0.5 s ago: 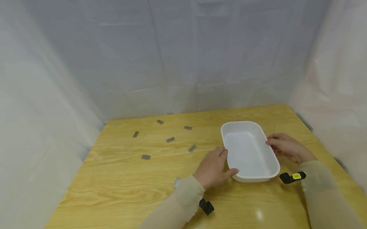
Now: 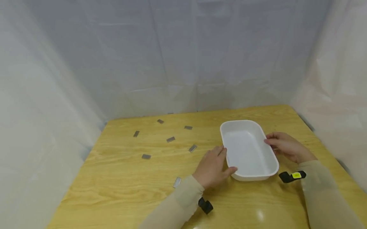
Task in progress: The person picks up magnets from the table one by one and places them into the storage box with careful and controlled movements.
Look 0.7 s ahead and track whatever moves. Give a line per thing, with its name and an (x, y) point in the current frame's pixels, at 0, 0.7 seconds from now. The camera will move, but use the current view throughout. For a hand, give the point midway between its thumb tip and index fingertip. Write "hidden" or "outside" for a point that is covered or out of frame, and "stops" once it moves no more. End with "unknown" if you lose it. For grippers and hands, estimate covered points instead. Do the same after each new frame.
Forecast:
white plastic storage box: (249, 149) (244, 143)
left hand: (225, 156) (217, 147)

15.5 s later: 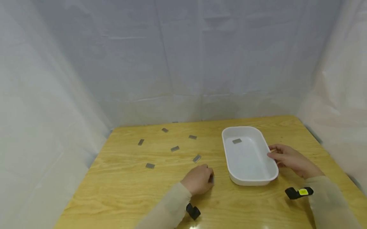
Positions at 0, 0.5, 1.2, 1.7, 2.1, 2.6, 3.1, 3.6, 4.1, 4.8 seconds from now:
small gray rectangular magnet: (212, 179) (210, 176) (212, 178) (215, 179) (216, 183) (216, 183) (216, 181) (214, 181) (214, 180) (218, 167)
left hand: (207, 179) (207, 178) (207, 178) (208, 178) (208, 184) (209, 181) (210, 179) (209, 179) (211, 177) (213, 166)

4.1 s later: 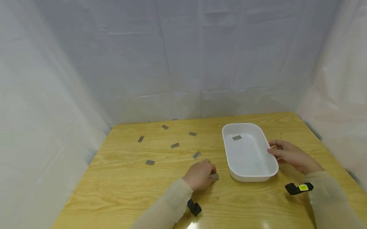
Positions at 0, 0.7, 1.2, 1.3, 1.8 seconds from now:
small gray rectangular magnet: (214, 176) (218, 163) (235, 151) (238, 149) (253, 139)
left hand: (211, 174) (213, 162) (230, 152) (233, 150) (246, 140)

